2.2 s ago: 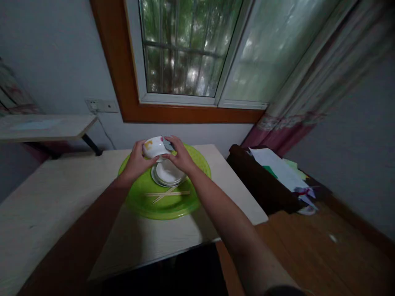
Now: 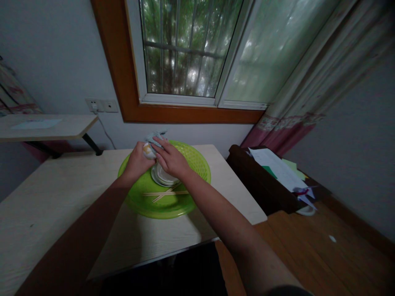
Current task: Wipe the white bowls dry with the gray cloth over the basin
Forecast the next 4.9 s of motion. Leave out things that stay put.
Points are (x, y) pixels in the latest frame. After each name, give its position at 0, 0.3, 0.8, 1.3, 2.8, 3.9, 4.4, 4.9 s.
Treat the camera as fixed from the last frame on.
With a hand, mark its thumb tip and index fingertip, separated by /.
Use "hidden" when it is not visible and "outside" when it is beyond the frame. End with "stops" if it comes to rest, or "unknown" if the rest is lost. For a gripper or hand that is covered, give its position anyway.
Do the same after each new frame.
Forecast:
gray cloth: (157, 141) (167, 147) (158, 142) (169, 143) (157, 142) (173, 144) (167, 144) (162, 140)
left hand: (155, 158)/(147, 148) (154, 156)/(143, 146) (155, 157)/(144, 147) (155, 154)/(141, 145) (153, 159)/(148, 150) (156, 155)/(144, 141) (157, 156)/(145, 143) (156, 156)/(146, 144)
right hand: (156, 156)/(149, 145) (167, 147)/(165, 140) (156, 158)/(151, 148) (166, 148)/(166, 135) (153, 158)/(148, 146) (162, 152)/(169, 135) (161, 154)/(163, 135) (160, 151)/(156, 138)

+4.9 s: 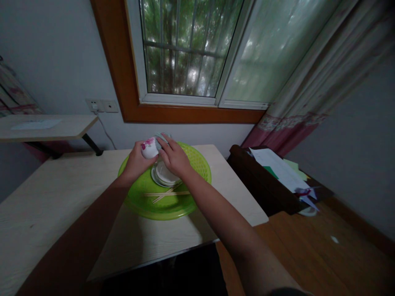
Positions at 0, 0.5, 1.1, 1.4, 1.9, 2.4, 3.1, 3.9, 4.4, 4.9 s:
gray cloth: (162, 141) (152, 138) (160, 141) (153, 139) (171, 146) (174, 146) (163, 145) (166, 142) (156, 145) (162, 143)
left hand: (157, 156)/(146, 144) (151, 152)/(140, 141) (153, 152)/(140, 142) (152, 155)/(142, 142) (156, 154)/(142, 141) (157, 156)/(145, 141) (157, 159)/(147, 147) (158, 160)/(148, 148) (156, 159)/(152, 150) (156, 160)/(152, 152)
right hand: (161, 151)/(156, 138) (156, 158)/(147, 148) (161, 154)/(154, 142) (155, 160)/(146, 148) (160, 156)/(165, 137) (161, 157)/(170, 137) (159, 160)/(156, 139) (166, 149)/(163, 136) (158, 158)/(149, 145) (161, 153)/(154, 141)

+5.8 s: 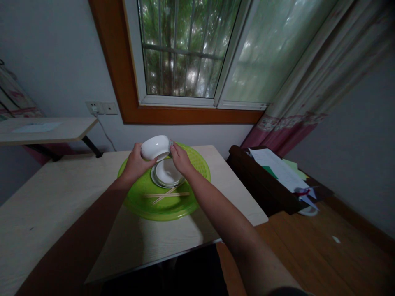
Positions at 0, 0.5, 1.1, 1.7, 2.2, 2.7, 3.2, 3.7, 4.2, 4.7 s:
gray cloth: (171, 146) (159, 144) (171, 146) (165, 145) (164, 145) (170, 144) (170, 145) (164, 147) stops
right hand: (171, 145)/(166, 140) (159, 155)/(152, 141) (171, 145)/(167, 138) (162, 153)/(159, 137) (162, 151)/(161, 135) (169, 147)/(167, 137) (167, 148)/(168, 139) (162, 153)/(162, 137) (160, 155)/(159, 139) (159, 155)/(158, 137)

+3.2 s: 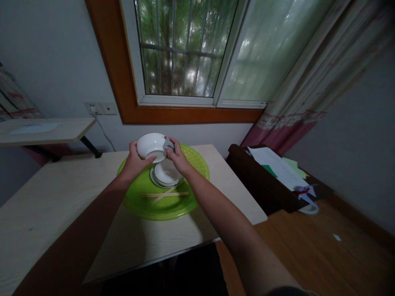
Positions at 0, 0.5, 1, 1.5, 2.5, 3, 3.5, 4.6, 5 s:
gray cloth: (169, 145) (162, 146) (160, 148) (159, 147) (168, 146) (167, 144) (167, 143) (160, 145) (160, 145)
left hand: (155, 157)/(141, 142) (157, 160)/(142, 144) (157, 160)/(145, 144) (157, 159)/(141, 146) (155, 155)/(140, 142) (156, 156)/(140, 143) (156, 155)/(139, 142) (157, 159)/(147, 145) (158, 160)/(148, 145)
right hand: (166, 147)/(167, 138) (161, 152)/(160, 137) (159, 154)/(157, 138) (158, 155)/(157, 137) (164, 149)/(166, 138) (164, 148)/(165, 137) (165, 147)/(164, 138) (158, 152)/(152, 142) (161, 149)/(154, 141)

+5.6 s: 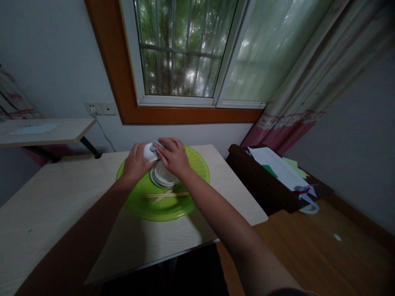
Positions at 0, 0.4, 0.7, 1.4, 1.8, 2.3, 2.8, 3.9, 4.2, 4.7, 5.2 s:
gray cloth: (158, 147) (162, 147) (158, 148) (162, 147) (160, 148) (160, 141) (164, 144) (169, 145) (170, 147) (169, 145) (169, 143)
left hand: (156, 159)/(148, 146) (158, 159)/(146, 145) (157, 160)/(148, 146) (158, 160)/(149, 147) (157, 160)/(149, 147) (155, 155)/(138, 143) (158, 158)/(142, 145) (155, 155)/(135, 144) (154, 155)/(136, 144) (157, 159)/(143, 141) (158, 160)/(143, 148)
right hand: (158, 153)/(153, 145) (164, 149)/(159, 142) (160, 153)/(155, 144) (165, 149)/(160, 141) (162, 152)/(157, 143) (163, 150)/(156, 143) (166, 148)/(162, 134) (169, 146)/(165, 134) (168, 146)/(166, 136) stops

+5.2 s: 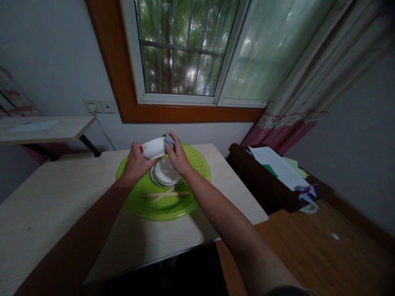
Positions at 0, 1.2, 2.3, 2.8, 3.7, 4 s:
gray cloth: (169, 141) (154, 146) (171, 146) (168, 145) (154, 145) (165, 140)
right hand: (166, 145)/(169, 132) (155, 157)/(145, 148) (166, 145)/(164, 140) (161, 148)/(165, 137) (163, 154)/(151, 144) (169, 147)/(162, 140)

